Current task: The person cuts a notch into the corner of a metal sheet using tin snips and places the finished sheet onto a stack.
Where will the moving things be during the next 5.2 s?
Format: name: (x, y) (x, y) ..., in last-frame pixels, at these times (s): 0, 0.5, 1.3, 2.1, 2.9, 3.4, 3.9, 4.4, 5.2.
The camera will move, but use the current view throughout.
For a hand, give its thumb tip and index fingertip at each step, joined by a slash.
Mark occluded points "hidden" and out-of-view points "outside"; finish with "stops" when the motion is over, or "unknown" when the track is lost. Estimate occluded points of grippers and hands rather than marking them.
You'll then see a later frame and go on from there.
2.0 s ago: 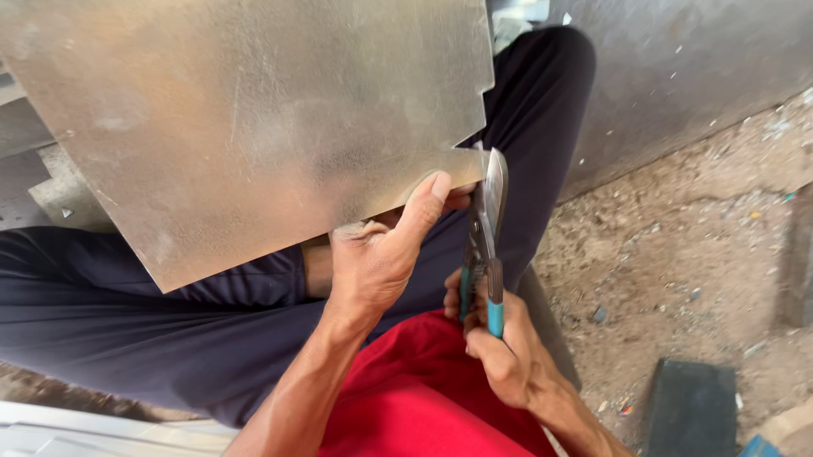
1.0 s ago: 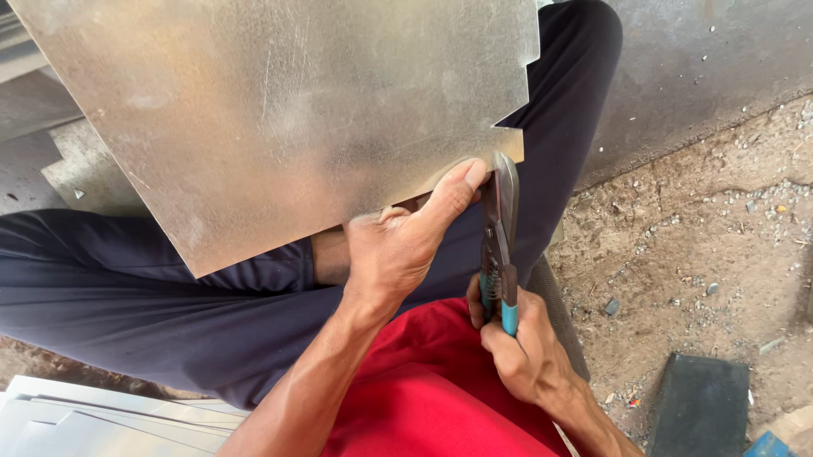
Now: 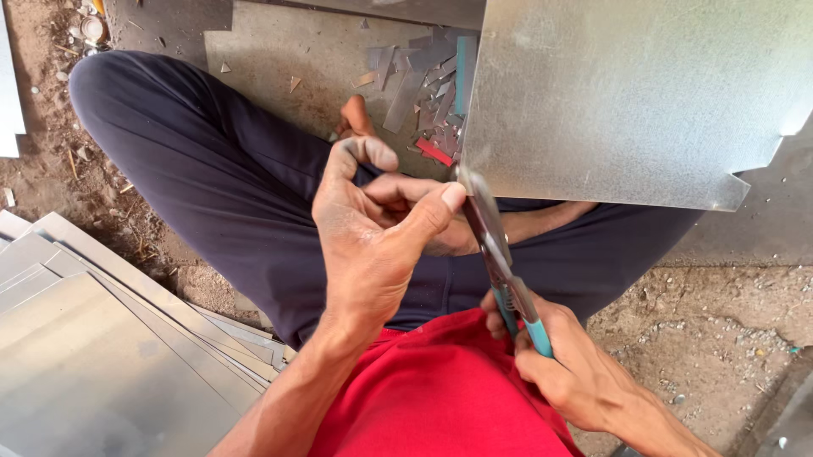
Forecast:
tin snips with teal handles: (498, 258) (508, 243) (534, 231) (528, 159) (559, 272) (540, 214) (566, 240) (614, 257) (568, 323)
notched metal sheet: (629, 95) (672, 34) outside outside outside (638, 17) (679, 29) (588, 10) (524, 29)
left hand: (449, 190)/(392, 162) (501, 55)/(455, 76) outside (326, 138)/(274, 146) (589, 99)/(588, 153) (456, 115)/(459, 100) outside/(468, 81) (687, 156)/(679, 157) (480, 116)/(462, 145)
right hand: (519, 354)/(485, 303) (532, 319)/(526, 313) (559, 295)/(544, 292) (609, 201)/(588, 194) (579, 334)/(566, 326) (564, 304)/(544, 281) (598, 316)/(569, 289) (575, 343)/(552, 304) (580, 400)/(543, 328)

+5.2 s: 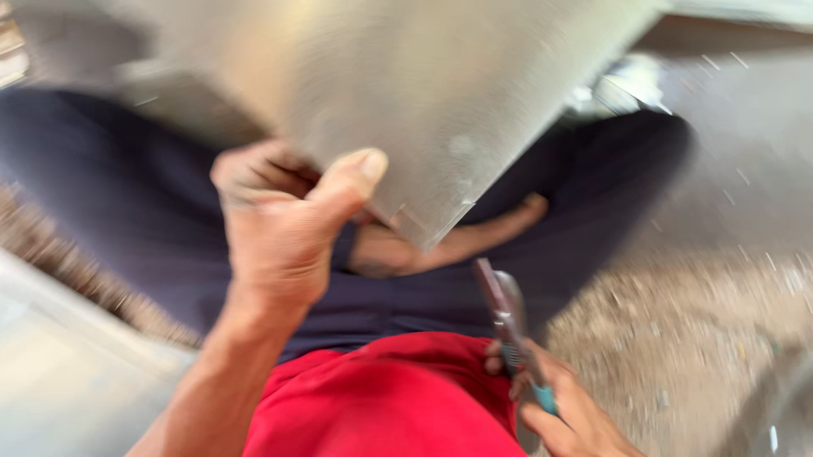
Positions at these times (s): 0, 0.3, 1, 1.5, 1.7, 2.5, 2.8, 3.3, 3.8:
tin snips with teal handles: (511, 333) (463, 262) (462, 258) (519, 256) (534, 255) (521, 275) (530, 256) (465, 234) (370, 236)
notched metal sheet: (400, 76) (407, 64) (392, 69) (371, 19) (402, 38) (347, 11) (322, 15) (183, 31) outside
left hand: (373, 155)/(363, 181) (364, 241)/(329, 154) (337, 237)/(279, 183) (533, 184)/(526, 171) (568, 187)/(561, 179) (551, 183)/(532, 189) (536, 197)/(519, 182) outside/(43, 165) outside
right hand: (524, 408)/(490, 340) (498, 355)/(461, 284) (500, 327)/(493, 316) (492, 343)/(464, 292) (495, 341)/(479, 279) (523, 334)/(515, 325) (515, 329)/(503, 321) (467, 308)/(449, 293) (409, 307)/(392, 300)

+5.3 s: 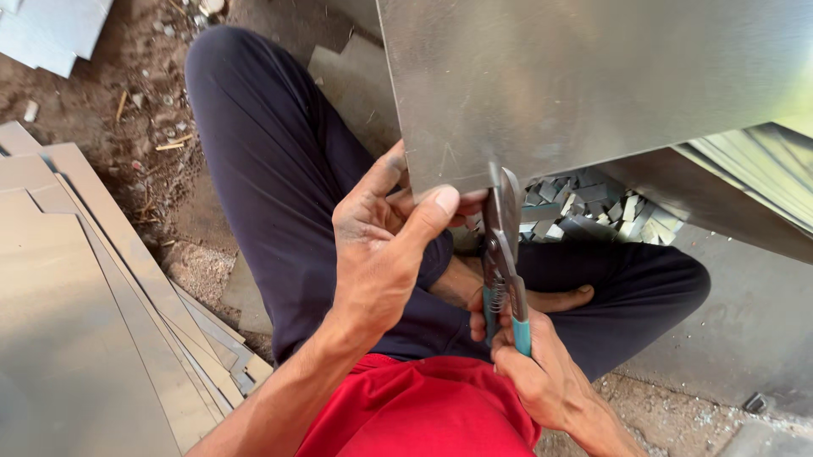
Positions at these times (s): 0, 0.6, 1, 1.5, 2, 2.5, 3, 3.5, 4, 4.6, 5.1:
tin snips with teal handles: (502, 256) (525, 283) (578, 348) (571, 339) (584, 330) (556, 347) (524, 288) (543, 283) (547, 313) (562, 341) (582, 378)
notched metal sheet: (572, 70) (576, 108) (518, 162) (517, 173) (514, 167) (577, 139) (568, 141) (567, 147) (606, 181) (617, 163) (590, 196)
left hand: (447, 195)/(435, 133) (451, 120)/(444, 185) (617, 283)/(609, 274) (607, 288)/(604, 273) (611, 295)/(606, 285) (580, 258)/(561, 238) (473, 243)/(445, 171) (472, 245)/(455, 187) (542, 269)/(523, 214) (556, 263)/(568, 199) (640, 327)/(637, 323)
right hand: (501, 355)/(475, 314) (539, 361)/(523, 335) (539, 431)/(522, 360) (528, 407)/(519, 383) (537, 389)/(524, 375) (539, 405)/(528, 399) (542, 384)/(503, 326) (567, 361)/(548, 341) (530, 410)/(514, 356) (544, 421)/(523, 400) (543, 444)/(530, 393)

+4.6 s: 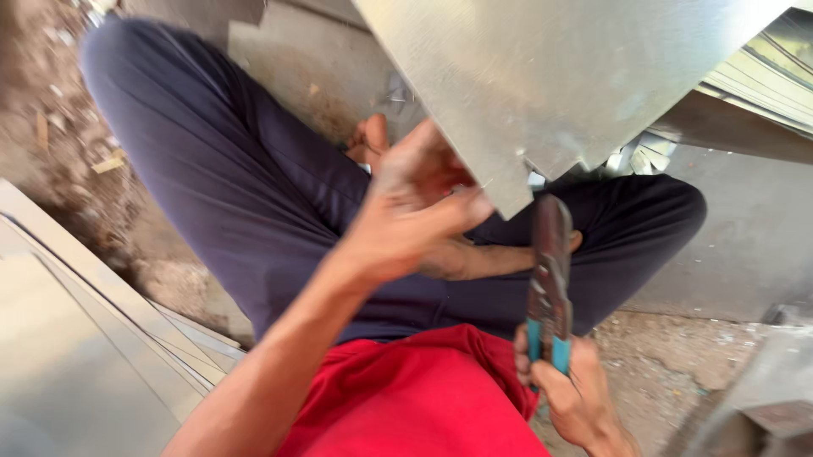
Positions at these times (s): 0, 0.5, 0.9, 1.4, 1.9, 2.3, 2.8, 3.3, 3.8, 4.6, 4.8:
tin snips with teal handles: (549, 282) (576, 314) (583, 315) (567, 311) (503, 314) (490, 288) (508, 300) (521, 287) (501, 230) (525, 259) (561, 311)
notched metal sheet: (553, 76) (556, 124) (598, 142) (553, 146) (643, 178) (644, 175) (749, 102) outside (614, 5) (611, 59) (620, 84)
left hand: (487, 205)/(492, 131) (619, 252)/(618, 248) (640, 267)/(637, 256) (628, 262)/(625, 244) (472, 229)/(471, 197) (479, 228)/(440, 193) (673, 25)/(591, 92) (472, 92)/(464, 78) (411, 169)/(405, 121) outside/(447, 58) (543, 145)/(526, 194)
right hand: (540, 364)/(518, 348) (541, 387)/(525, 340) (547, 369)/(537, 360) (542, 381)/(531, 361) (520, 403)/(492, 349) (509, 378)/(487, 344) (519, 348)/(514, 339) (517, 345)/(507, 337) (545, 309)/(497, 265) (563, 319)/(562, 312) (554, 352)/(546, 348)

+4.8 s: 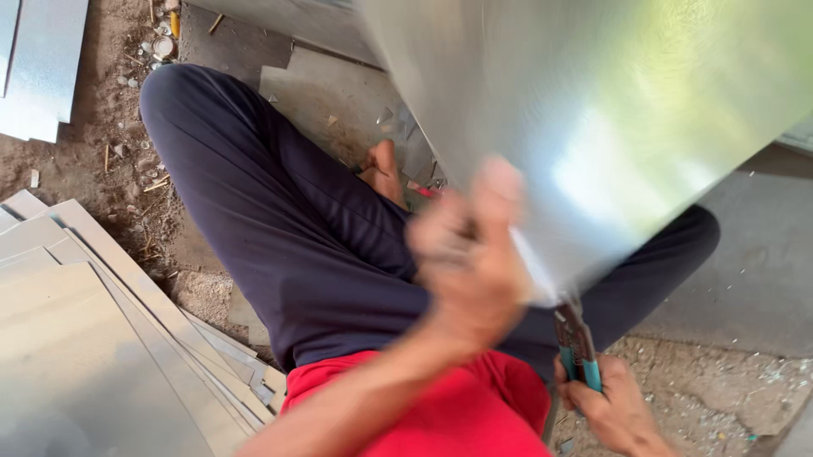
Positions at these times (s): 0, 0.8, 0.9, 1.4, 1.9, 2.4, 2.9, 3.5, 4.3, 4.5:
tin snips with teal handles: (577, 340) (533, 283) (535, 283) (602, 338) (599, 332) (586, 330) (514, 292) (508, 284) (585, 331) (594, 334)
notched metal sheet: (584, 108) (637, 158) (636, 159) (529, 131) (441, 104) (447, 112) (557, 124) (560, 132) (419, 68) (423, 83)
left hand: (513, 168)/(505, 216) (505, 197)/(506, 179) (507, 185)/(500, 183) (611, 213)/(576, 242) (669, 265)/(663, 254) (669, 247)/(657, 238) (487, 239)/(472, 152) (458, 227)/(456, 169) (641, 265)/(634, 257) (653, 285)/(646, 271)
right hand: (569, 385)/(561, 379) (544, 369)/(527, 347) (549, 361)/(534, 347) (566, 417)/(547, 372) (558, 404)/(544, 370) (541, 404)/(524, 384) (538, 391)/(493, 320) (524, 363)/(514, 356) (541, 394)/(526, 340) (557, 403)/(544, 344)

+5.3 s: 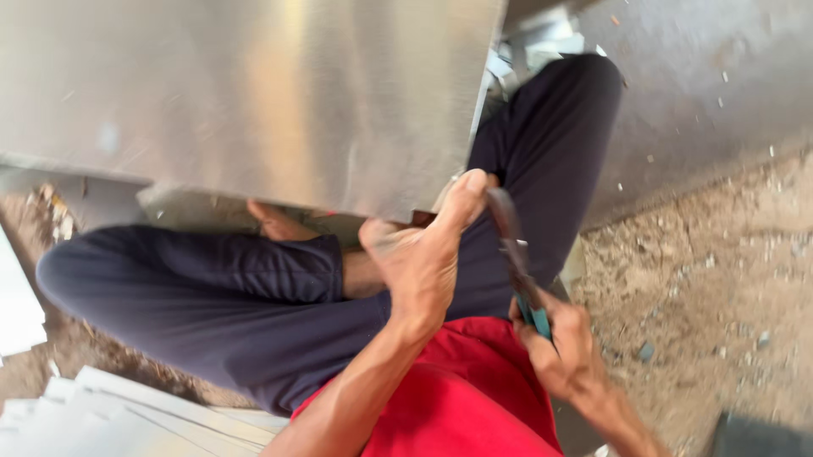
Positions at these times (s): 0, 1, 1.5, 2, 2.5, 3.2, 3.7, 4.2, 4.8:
tin snips with teal handles: (517, 263) (295, 290) (321, 262) (296, 250) (376, 358) (371, 317) (388, 240) (305, 244) (385, 237)
notched metal sheet: (254, 89) outside outside outside outside outside outside hidden hidden
plain metal sheet: hidden outside outside outside (89, 125) (89, 125) (55, 118) (57, 170) (114, 192)
left hand: (473, 176)/(460, 175) outside outside outside (319, 363)/(367, 355) (326, 332)/(374, 306) (110, 282)/(120, 263) (103, 300)/(77, 263) (170, 228)/(217, 245)
right hand: (534, 318)/(526, 311) (363, 346)/(343, 348) (376, 321)/(359, 318) (345, 342)/(327, 330) (451, 397)/(444, 369) (416, 414)/(399, 375) (417, 303)/(406, 292) (352, 307)/(334, 287) (412, 305)/(397, 277)

